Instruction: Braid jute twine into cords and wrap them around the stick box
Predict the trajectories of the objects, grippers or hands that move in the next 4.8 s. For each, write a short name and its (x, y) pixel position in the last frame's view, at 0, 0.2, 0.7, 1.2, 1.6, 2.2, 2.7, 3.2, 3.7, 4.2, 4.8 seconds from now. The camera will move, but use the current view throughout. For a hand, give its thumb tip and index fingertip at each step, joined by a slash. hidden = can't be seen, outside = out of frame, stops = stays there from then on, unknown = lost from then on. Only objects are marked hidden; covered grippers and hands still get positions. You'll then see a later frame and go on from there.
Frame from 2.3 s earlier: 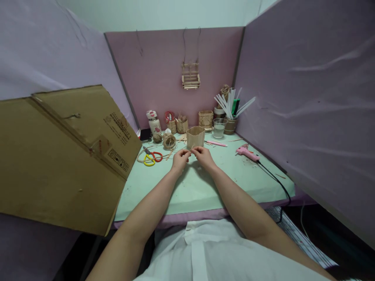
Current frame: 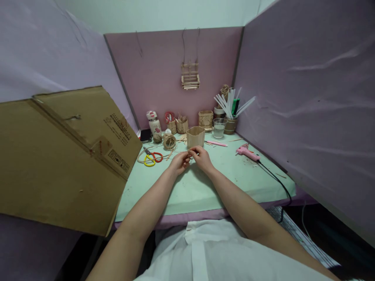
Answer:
braided jute twine cord: (189, 154) (191, 152) (197, 156) (195, 153) (195, 154) (199, 157) (192, 152) stops
left hand: (191, 151)/(190, 154) (192, 152)/(189, 152) (198, 159)/(197, 161) (194, 154)/(193, 154) (194, 154)/(194, 154) (199, 158)/(198, 159) (190, 152)/(190, 152) stops
right hand: (190, 151)/(189, 152) (191, 150)/(191, 152) (199, 147)/(200, 151) (200, 144)/(199, 146) (194, 145)/(192, 151) (198, 145)/(201, 149) (195, 150)/(193, 146) (192, 149)/(192, 152) (193, 148)/(194, 150) (192, 149)/(193, 152) (192, 150)/(190, 152)

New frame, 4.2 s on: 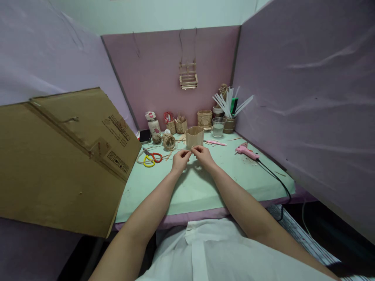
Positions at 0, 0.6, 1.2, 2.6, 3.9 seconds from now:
braided jute twine cord: (192, 151) (191, 151) (190, 151) (191, 155) (199, 156)
left hand: (191, 152)/(191, 153) (191, 151)/(190, 152) (190, 151)/(189, 151) (193, 156)/(193, 158) (200, 157)/(200, 159)
right hand: (191, 149)/(192, 151) (191, 150)/(190, 152) (191, 149)/(190, 151) (191, 152)/(190, 152) (200, 143)/(202, 146)

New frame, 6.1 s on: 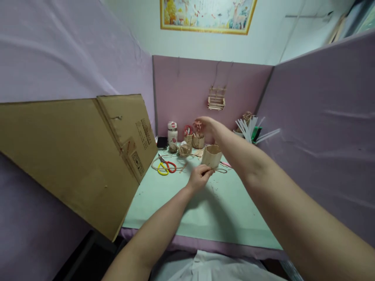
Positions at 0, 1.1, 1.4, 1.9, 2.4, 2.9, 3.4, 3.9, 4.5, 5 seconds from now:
braided jute twine cord: (213, 170) (211, 169) (207, 165) (204, 169) (205, 170) (210, 171) (216, 180) (217, 178) (206, 170) (207, 170)
left hand: (213, 170)/(214, 174) (212, 166)/(214, 168) (210, 165)/(210, 167) (206, 164)/(205, 164) (208, 165)/(207, 167) (209, 174)/(211, 176) (215, 181)/(216, 183) (217, 182)/(218, 184) (207, 170)/(207, 174) (206, 171)/(208, 172)
right hand: (194, 120)/(195, 119) (199, 146)/(202, 147) (210, 159)/(208, 161) (203, 172)/(204, 172) (205, 172)/(205, 173) (212, 167)/(209, 171) (217, 164)/(217, 168) (218, 164)/(218, 169) (211, 171)/(205, 170) (210, 169)/(209, 170)

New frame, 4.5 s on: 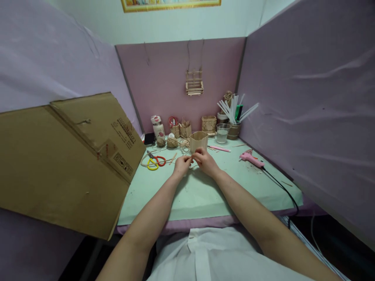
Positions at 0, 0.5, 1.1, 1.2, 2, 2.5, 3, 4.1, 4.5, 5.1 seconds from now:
braided jute twine cord: (192, 158) (193, 157) (195, 158) (195, 157) (195, 156) (194, 156) (192, 159) (200, 161) (201, 160) (190, 160)
left hand: (193, 158)/(195, 161) (192, 159)/(195, 159) (195, 160)/(197, 163) (195, 159)/(196, 162) (194, 156)/(194, 157) (194, 157)/(194, 157) (192, 157)/(191, 159) (201, 164)/(200, 166) (201, 161)/(201, 161) (191, 153)/(190, 153)
right hand: (196, 158)/(191, 158) (195, 156)/(195, 157) (195, 156)/(196, 158) (195, 156)/(196, 158) (195, 155)/(196, 157) (195, 156)/(194, 157) (194, 157)/(194, 159) (201, 152)/(201, 154) (201, 149)/(203, 152) (190, 162)/(192, 161)

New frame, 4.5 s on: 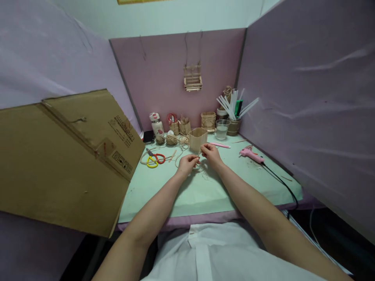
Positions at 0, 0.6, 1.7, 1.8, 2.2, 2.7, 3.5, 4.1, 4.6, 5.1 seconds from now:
braided jute twine cord: (200, 157) (189, 158) (194, 155) (195, 155) (199, 158) (201, 159) (193, 154) stops
left hand: (200, 158)/(200, 159) (190, 150)/(188, 151) (196, 155)/(196, 154) (196, 156)/(197, 156) (198, 160)/(200, 160) (199, 160)/(200, 160) (192, 156)/(194, 155) (194, 158)/(196, 157) (195, 155)/(194, 155) (192, 154)/(192, 155)
right hand: (200, 146)/(201, 149) (189, 159)/(191, 159) (195, 149)/(191, 154) (195, 150)/(192, 153) (198, 148)/(199, 151) (202, 146)/(202, 151) (195, 153)/(195, 155) (194, 152)/(196, 154) (194, 152)/(196, 154) (194, 152)/(193, 156)

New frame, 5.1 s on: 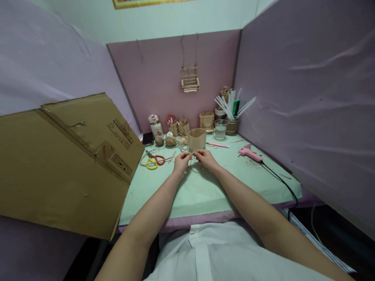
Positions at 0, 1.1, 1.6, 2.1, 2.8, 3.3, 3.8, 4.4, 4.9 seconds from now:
braided jute twine cord: (193, 155) (192, 155) (191, 157) (191, 157) (196, 158) (199, 156) (197, 155) (198, 157) (200, 157)
left hand: (192, 154)/(191, 155) (191, 155)/(191, 156) (191, 157)/(189, 158) (192, 154)/(192, 156) (197, 159)/(197, 162) (199, 159)/(198, 160) (197, 157)/(197, 157) (199, 160)/(199, 160) (199, 159)/(200, 159)
right hand: (193, 153)/(193, 156) (193, 153)/(193, 155) (191, 155)/(191, 156) (191, 156)/(192, 156) (198, 151)/(199, 154) (201, 146)/(203, 149) (200, 145)/(198, 152) (195, 150)/(197, 154) (202, 148)/(202, 152)

